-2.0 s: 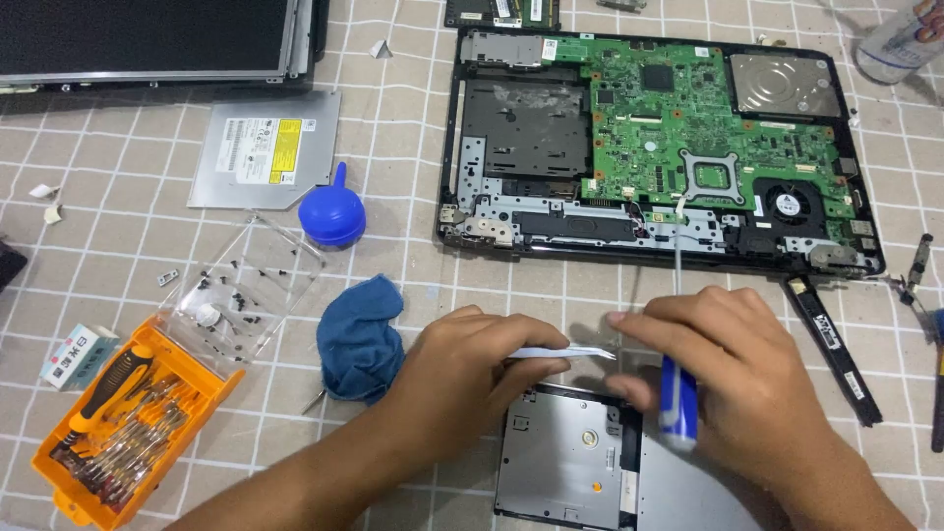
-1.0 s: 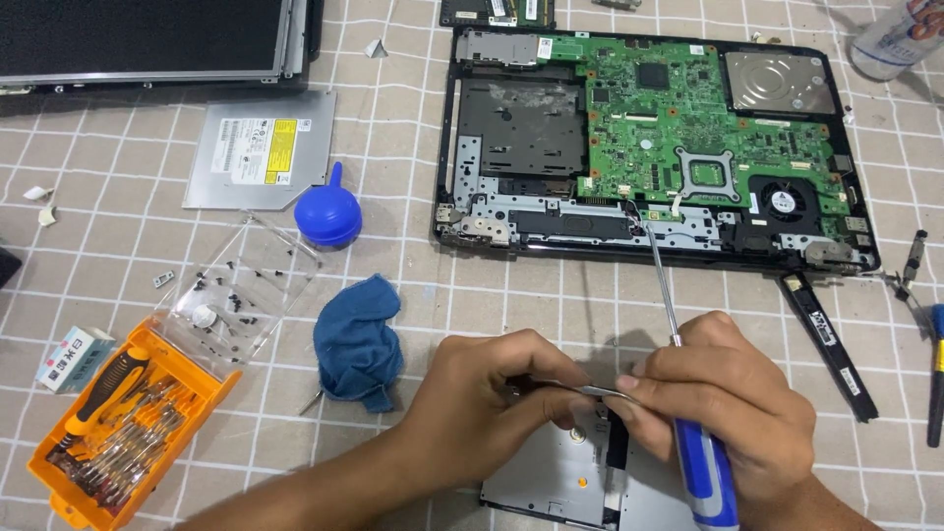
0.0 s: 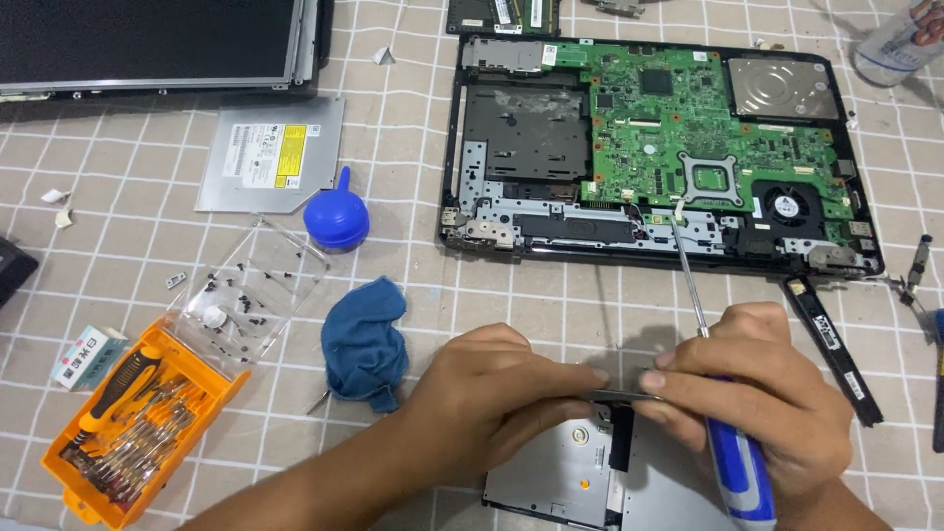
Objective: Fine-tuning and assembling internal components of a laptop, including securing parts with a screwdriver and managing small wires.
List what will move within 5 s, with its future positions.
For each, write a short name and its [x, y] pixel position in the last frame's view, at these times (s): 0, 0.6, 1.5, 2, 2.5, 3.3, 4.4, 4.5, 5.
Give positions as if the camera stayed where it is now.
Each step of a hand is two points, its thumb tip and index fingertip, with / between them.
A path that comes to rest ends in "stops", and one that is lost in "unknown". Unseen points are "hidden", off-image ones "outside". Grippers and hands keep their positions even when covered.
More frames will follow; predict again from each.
blue and grey screwdriver: [718, 406] [698, 414] [697, 421] [691, 411] [689, 418] [690, 333] [664, 349] [672, 352] [707, 367]
metal tweezers: [590, 394] [593, 392] [595, 392] [585, 393] [594, 398] [575, 389] [591, 376] [588, 365] [577, 394]
left hand: [589, 413]/[598, 376] [591, 406]/[598, 381] [578, 407]/[603, 383] [594, 413]/[604, 378] [585, 410]/[596, 387] [589, 404]/[594, 381] [568, 377]/[597, 370] [559, 364]/[590, 363] [566, 391]/[597, 391]
right hand: [637, 401]/[650, 378] [614, 400]/[628, 386] [639, 400]/[638, 381] [617, 402]/[620, 384] [612, 402]/[615, 392] [627, 352]/[628, 339] [625, 346]/[620, 342] [621, 348]/[616, 335] [644, 351]/[654, 352]

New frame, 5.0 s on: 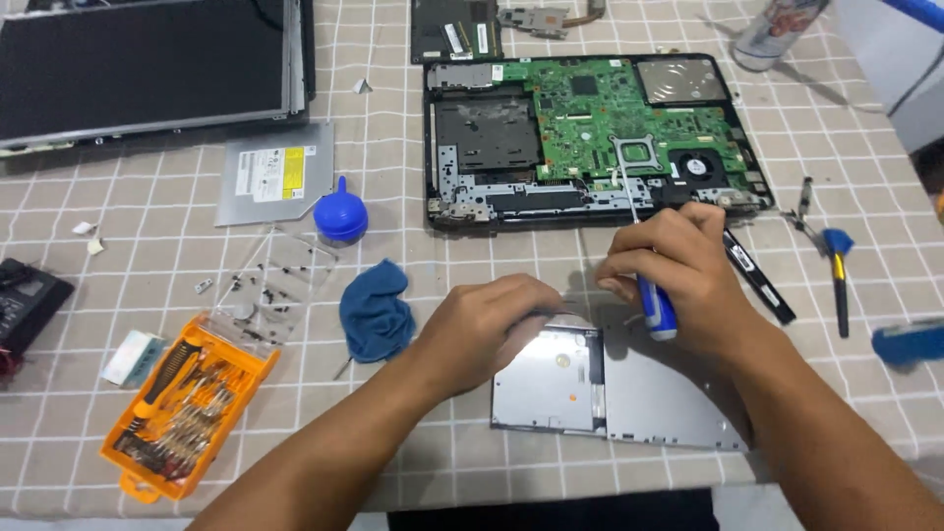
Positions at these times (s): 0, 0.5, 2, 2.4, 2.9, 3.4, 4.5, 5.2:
blue and grey screwdriver: [645, 276] [678, 364] [656, 270] [657, 262] [651, 268] [649, 269] stops
metal tweezers: [553, 311] [536, 326] [553, 262] [545, 270] [555, 284] [567, 287] [576, 293] [577, 293]
left hand: [545, 313]/[567, 304] [554, 333]/[567, 317] [560, 269]/[568, 257] [565, 282]/[556, 258] [564, 288]/[563, 273] [570, 288]/[569, 276] [575, 296]/[565, 284] [575, 297]/[567, 285]
right hand: [598, 274]/[606, 273] [627, 339]/[627, 344] [605, 284]/[609, 269] [619, 268]/[622, 265] [611, 286]/[627, 267] [610, 300]/[630, 264] [612, 307]/[631, 273] [609, 306]/[624, 276]

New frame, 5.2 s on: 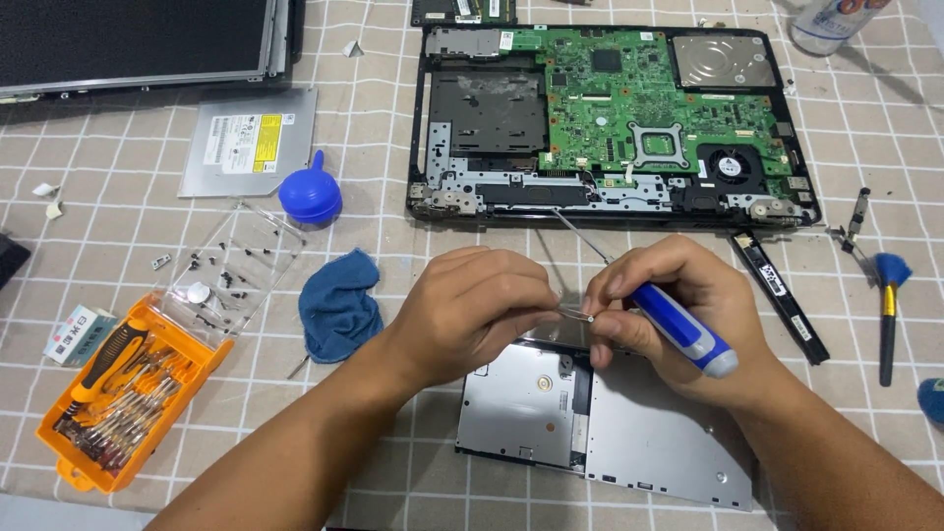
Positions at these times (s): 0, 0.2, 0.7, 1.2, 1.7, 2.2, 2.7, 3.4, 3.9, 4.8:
blue and grey screwdriver: [649, 296] [647, 295] [644, 293] [748, 245] [740, 305] [713, 328] [712, 335] [664, 372] [662, 372] [654, 351]
metal tweezers: [561, 311] [561, 312] [561, 309] [530, 327] [541, 339] [542, 337] [544, 337] [535, 335] stops
left hand: [558, 316]/[550, 300] [559, 315]/[549, 303] [560, 312]/[548, 304] [551, 340]/[542, 338] [550, 341]/[551, 346] [552, 342]/[551, 344] [552, 339]/[553, 344] [548, 341]/[548, 345] [546, 341]/[543, 344] [541, 336]/[543, 335]
right hand: [599, 329]/[621, 295] [599, 329]/[621, 295] [598, 334]/[606, 296] [738, 252]/[712, 240] [691, 291]/[691, 278] [673, 315]/[673, 300] [665, 326]/[667, 314] [676, 403]/[721, 338] [651, 398]/[682, 348] [644, 386]/[727, 326]

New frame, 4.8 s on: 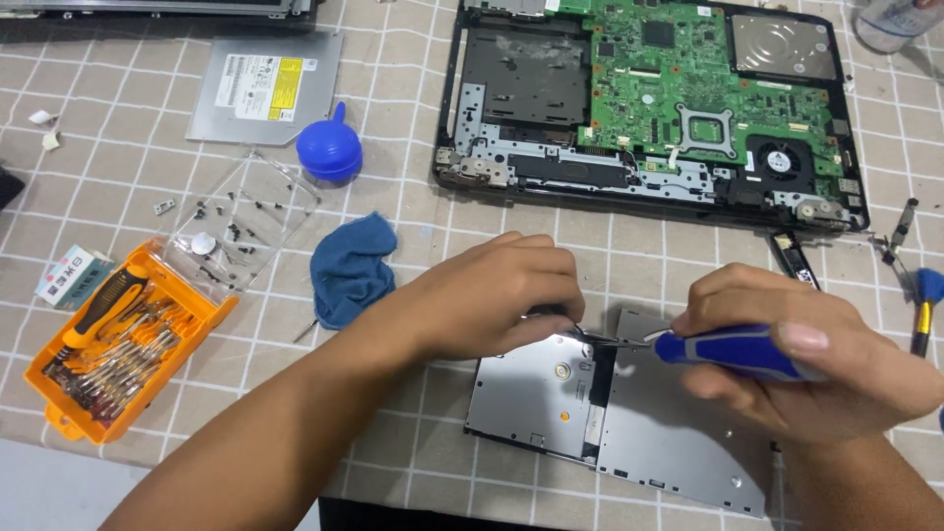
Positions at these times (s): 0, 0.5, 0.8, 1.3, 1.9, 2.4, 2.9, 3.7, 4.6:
blue and grey screwdriver: [708, 350] [729, 349] [734, 350] [822, 338] [694, 340] [706, 343] [711, 344] [704, 345] [801, 320]
metal tweezers: [558, 317] [575, 331] [572, 327] [569, 296] [579, 279] [585, 277] [587, 281] [582, 281] [558, 314]
left hand: [569, 322]/[570, 321] [580, 324]/[574, 324] [585, 321]/[579, 316] [585, 306]/[587, 310] [592, 284]/[598, 285] [597, 285]/[603, 280] [599, 288]/[605, 283] [601, 287]/[603, 286] [582, 333]/[578, 336]
right hand: [686, 386]/[809, 331] [715, 381]/[714, 329] [727, 380]/[711, 324] [866, 364]/outside [628, 301]/[641, 299] [644, 300]/[650, 297] [641, 305]/[652, 300] [626, 309]/[643, 302] [926, 384]/[870, 268]

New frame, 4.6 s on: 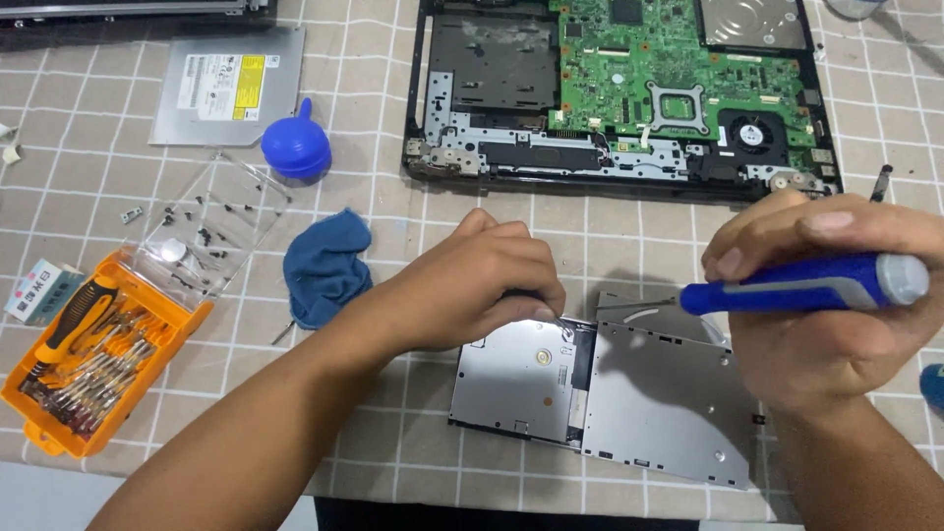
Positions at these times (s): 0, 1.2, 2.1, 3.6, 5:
blue and grey screwdriver: [760, 291] [707, 332] [703, 345] [658, 346] [711, 306]
metal tweezers: [533, 299] [537, 306] [533, 305] [536, 306] [572, 319]
right hand: [876, 345]/[824, 235] [746, 400]/[747, 282] [757, 421]/[741, 299] [693, 394]/[727, 330] [762, 327]/[835, 277]

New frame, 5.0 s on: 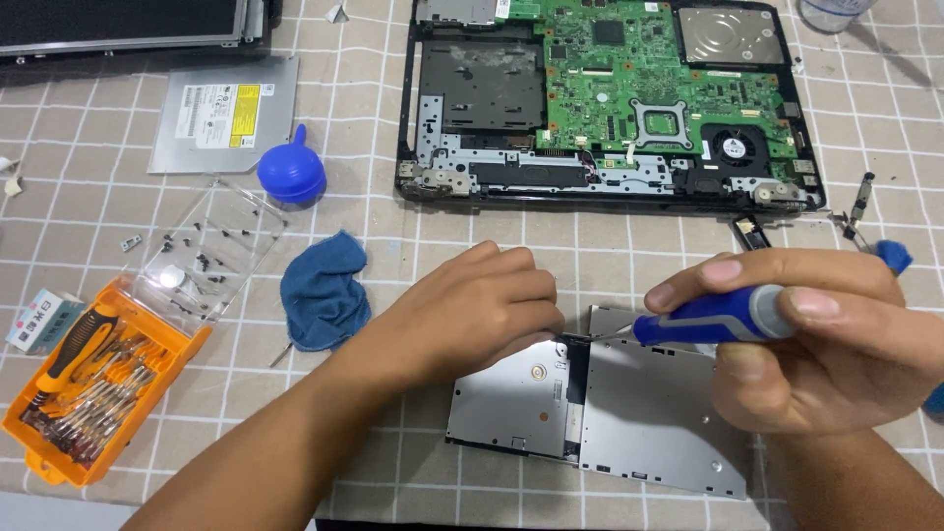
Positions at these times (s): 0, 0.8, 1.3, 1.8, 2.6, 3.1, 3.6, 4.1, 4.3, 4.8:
blue and grey screwdriver: [690, 323] [765, 249] [688, 263] [688, 259] [677, 256] [674, 257] [668, 255] [666, 254] [665, 255] [745, 269]
metal tweezers: [563, 335] [538, 282] [542, 282] [542, 284] [535, 283] [534, 282] [535, 283] [534, 283] [535, 283] [534, 311]
left hand: [559, 328]/[553, 325] [552, 290]/[559, 290] [556, 287]/[562, 287] [559, 290]/[565, 282] [555, 287]/[561, 282] [555, 287]/[561, 282] [556, 291]/[562, 282] [559, 290]/[560, 283] [558, 290]/[560, 283] [552, 320]/[556, 319]
right hand: [741, 342]/[804, 294] [730, 249]/[718, 244] [596, 289]/[603, 274] [604, 289]/[610, 277] [596, 297]/[603, 278] [598, 300]/[602, 280] [597, 303]/[601, 284] [596, 302]/[600, 286] [597, 301]/[601, 288] [769, 239]/[865, 159]

